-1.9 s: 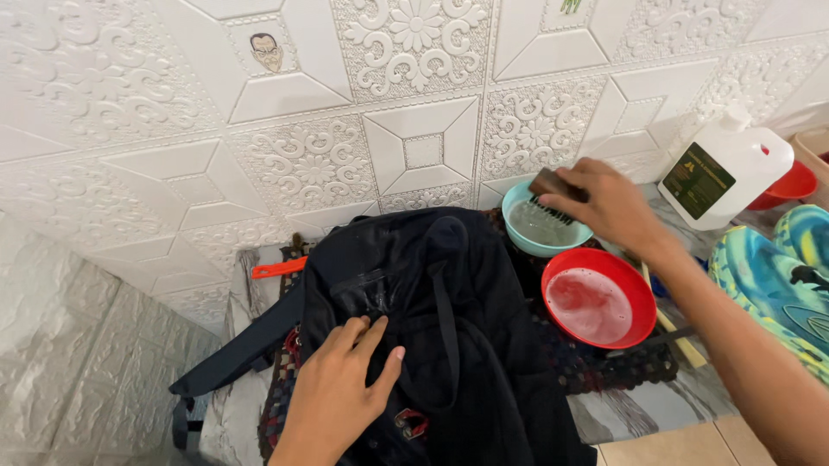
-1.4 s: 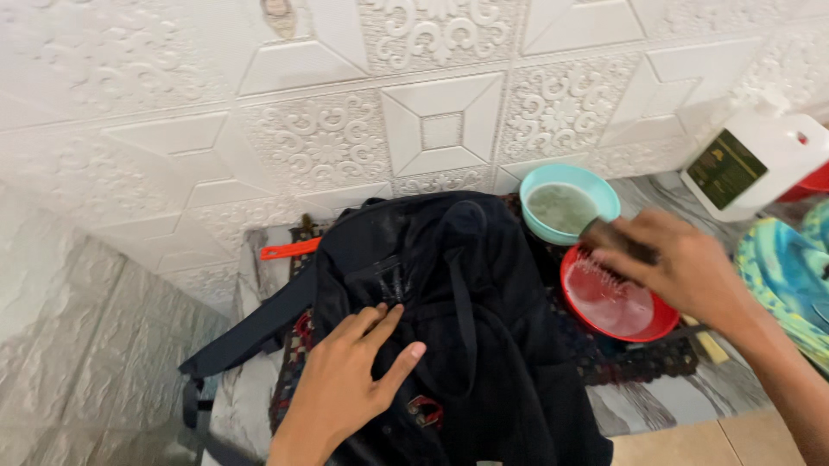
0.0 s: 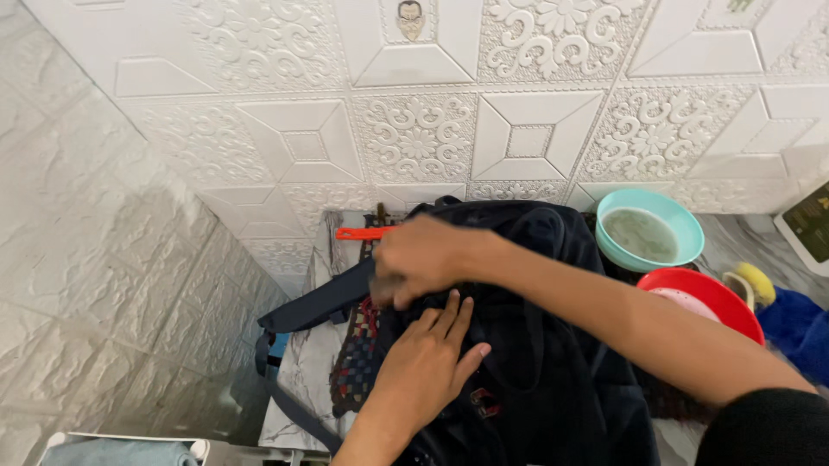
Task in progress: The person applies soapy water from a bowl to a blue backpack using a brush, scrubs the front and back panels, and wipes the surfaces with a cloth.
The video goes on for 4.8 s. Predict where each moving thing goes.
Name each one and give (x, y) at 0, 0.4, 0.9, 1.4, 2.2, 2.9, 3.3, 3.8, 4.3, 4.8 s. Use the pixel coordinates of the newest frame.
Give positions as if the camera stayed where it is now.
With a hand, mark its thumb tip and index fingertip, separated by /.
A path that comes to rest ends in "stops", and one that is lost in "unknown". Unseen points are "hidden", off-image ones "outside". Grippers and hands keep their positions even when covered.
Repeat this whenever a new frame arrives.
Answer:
wooden scrub brush: (386, 285) (395, 237) (464, 219) (463, 261) (664, 203) (705, 290) (641, 244) (496, 219) (462, 226) (489, 251)
left hand: (488, 357)/(468, 304) (485, 354)/(467, 303) (465, 332)/(453, 308) (461, 338)/(458, 305) (574, 302)/(548, 217) (503, 319)/(539, 290) (529, 365)/(543, 311) (530, 374)/(541, 320) (532, 365)/(540, 317) (531, 366)/(539, 317)
right hand: (399, 304)/(409, 270) (405, 266)/(418, 242) (463, 253)/(476, 225) (475, 276)/(474, 256) (657, 226)/(660, 190) (684, 312)/(695, 286) (623, 282)/(631, 241) (495, 267)/(507, 246) (471, 254)/(482, 226) (503, 270)/(519, 250)

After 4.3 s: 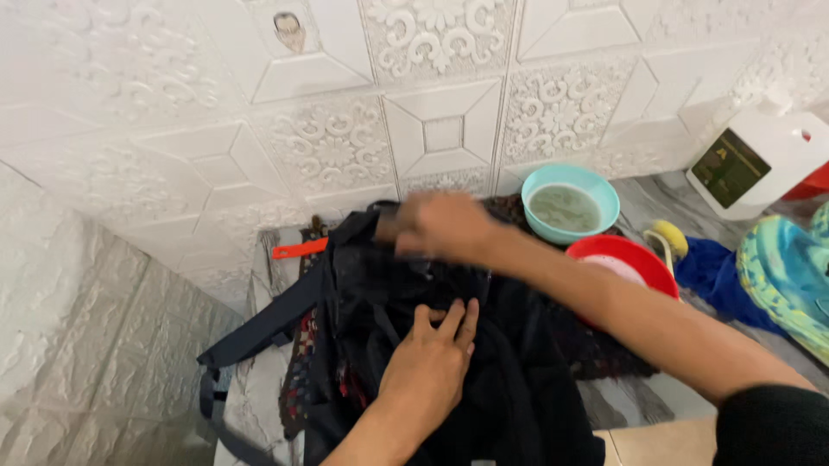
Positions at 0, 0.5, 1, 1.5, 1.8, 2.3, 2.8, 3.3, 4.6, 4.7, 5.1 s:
wooden scrub brush: (392, 229) (423, 250) (479, 271) (622, 231) (619, 260) (451, 279) (475, 235) (499, 303) (758, 216) (735, 243) (700, 275)
left hand: (475, 356)/(477, 308) (475, 357)/(477, 308) (473, 351)/(470, 302) (451, 272)/(437, 272) (435, 265)/(432, 275) (428, 269)/(427, 295) (424, 268)/(422, 289) (423, 267)/(420, 292) (431, 273)/(428, 275) (434, 272)/(430, 269) (436, 273)/(432, 269)
right hand: (406, 255)/(413, 226) (439, 267)/(453, 244) (481, 281)/(500, 262) (604, 262)/(620, 223) (606, 286)/(620, 254) (455, 291)/(463, 266) (478, 274)/(492, 251) (498, 317)/(519, 301) (733, 245)/(775, 215) (716, 269)/(754, 242) (679, 297)/(714, 281)

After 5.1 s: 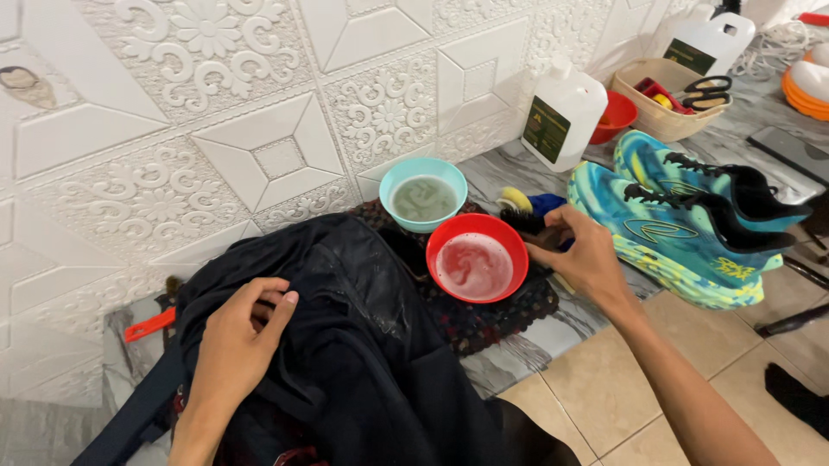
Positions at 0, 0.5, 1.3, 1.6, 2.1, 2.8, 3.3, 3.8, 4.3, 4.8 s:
dark navy backpack: (330, 362) (325, 358) (324, 347) (323, 346) (327, 344) (335, 361) (334, 363) (338, 361) (341, 359) (331, 361)
blue wiping cloth: (549, 207) (549, 207) (549, 207) (549, 207) (549, 207) (570, 156) (384, 348) (358, 283) (362, 244) (381, 271)
pair of turquoise and yellow sneakers: (680, 217) (680, 217) (692, 214) (702, 198) (564, 205) stops
right hand: (526, 253)/(547, 231) (587, 232)/(589, 208) (732, 217)/(743, 190) (745, 202)/(764, 180) (689, 195)/(671, 168) (607, 116)/(604, 97) (386, 347)/(364, 347) (374, 290)/(354, 287) (364, 251)/(356, 229) (381, 271)/(369, 256)

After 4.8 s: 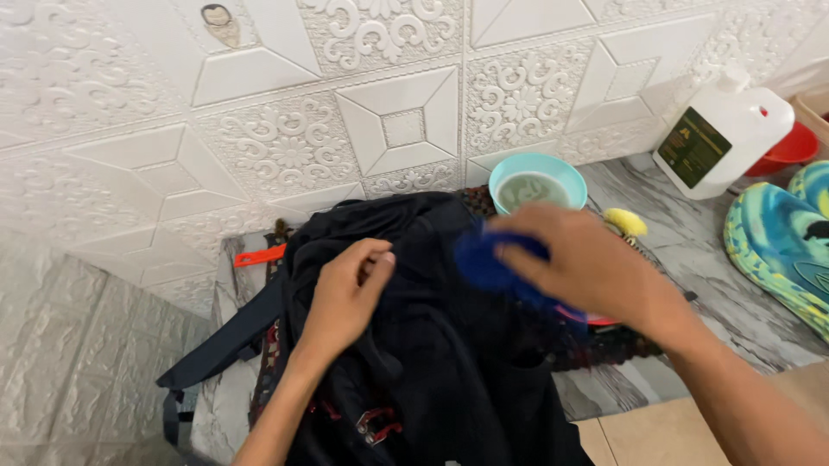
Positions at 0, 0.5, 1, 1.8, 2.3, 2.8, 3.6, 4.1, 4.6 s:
dark navy backpack: (421, 337) (423, 337) (416, 343) (415, 353) (412, 361) (415, 375) (395, 393) (408, 388) (430, 351)
blue wiping cloth: (499, 263) (405, 274) (403, 226) (338, 242) (341, 251) (313, 363) outside (293, 388) outside
left hand: (394, 268)/(399, 261) (432, 347)/(452, 305) (436, 341)/(453, 307) (388, 335)/(393, 299) (331, 356)/(322, 322) outside outside outside outside
right hand: (503, 264)/(490, 245) (433, 279)/(404, 270) (419, 248)/(393, 233) (345, 258)/(328, 240) (370, 250)/(329, 250) (350, 379)/(316, 379) outside (337, 427)/(302, 436) outside

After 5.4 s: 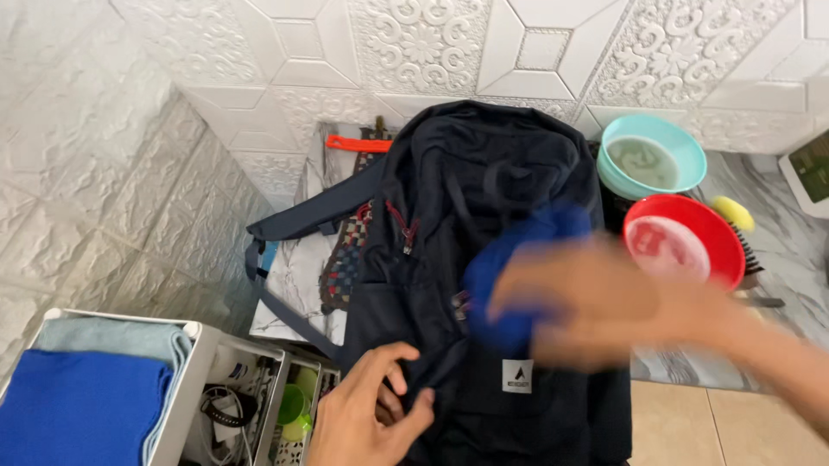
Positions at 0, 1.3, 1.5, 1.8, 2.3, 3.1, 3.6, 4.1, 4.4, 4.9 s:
dark navy backpack: (492, 285) (494, 284) (487, 283) (489, 279) (497, 272) (499, 273) (506, 269) (500, 263) (500, 275) (500, 273)
blue wiping cloth: (518, 274) (400, 279) (433, 224) (404, 213) (426, 167) (387, 256) (428, 281) (578, 8) (468, 205) (454, 210)
left hand: (427, 405)/(417, 381) (451, 382)/(455, 329) (484, 395)/(508, 354) (486, 399)/(506, 369) (448, 357)/(446, 323) (449, 372)/(450, 332) (445, 370)/(445, 332) (467, 253)/(436, 188) (423, 253)/(431, 242) (418, 240)/(428, 203)
right hand: (545, 359)/(504, 336) (453, 299)/(415, 290) (455, 209)/(422, 200) (435, 231)/(413, 223) (449, 215)/(439, 210) (414, 286)/(381, 291) (434, 268)/(412, 269) outside (474, 200)/(444, 187) (491, 223)/(465, 205)

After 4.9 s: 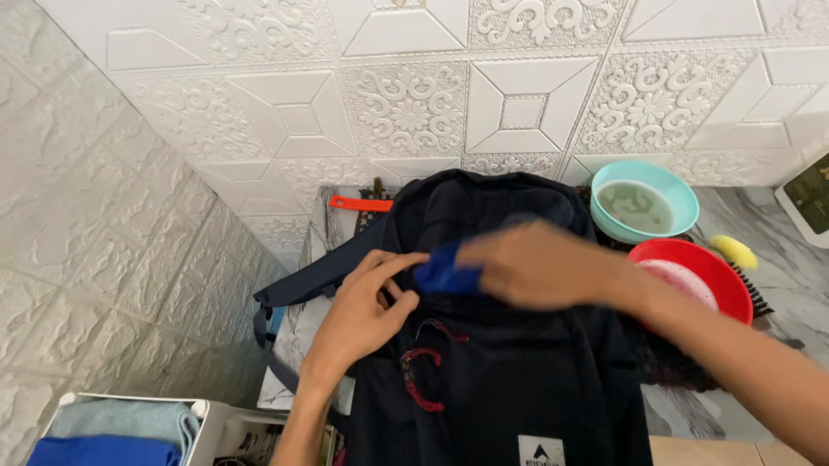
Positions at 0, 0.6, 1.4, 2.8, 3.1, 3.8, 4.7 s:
dark navy backpack: (499, 330) (495, 327) (488, 317) (480, 302) (212, 316) (240, 363) (454, 312)
blue wiping cloth: (449, 269) (511, 388) (538, 348) (808, 454) (609, 452) (576, 432) (619, 427)
left hand: (416, 301)/(425, 263) (406, 255)/(407, 239) (477, 165)/(504, 133) (323, 150)/(359, 122) (177, 114)/(172, 141) (58, 125)/(84, 123) (313, 195)/(317, 170)
right hand: (485, 281)/(460, 264) (517, 347)/(485, 334) (549, 358)/(523, 319) outside/(742, 387) (581, 372)/(577, 390) (491, 414)/(468, 349) (584, 337)/(591, 344)

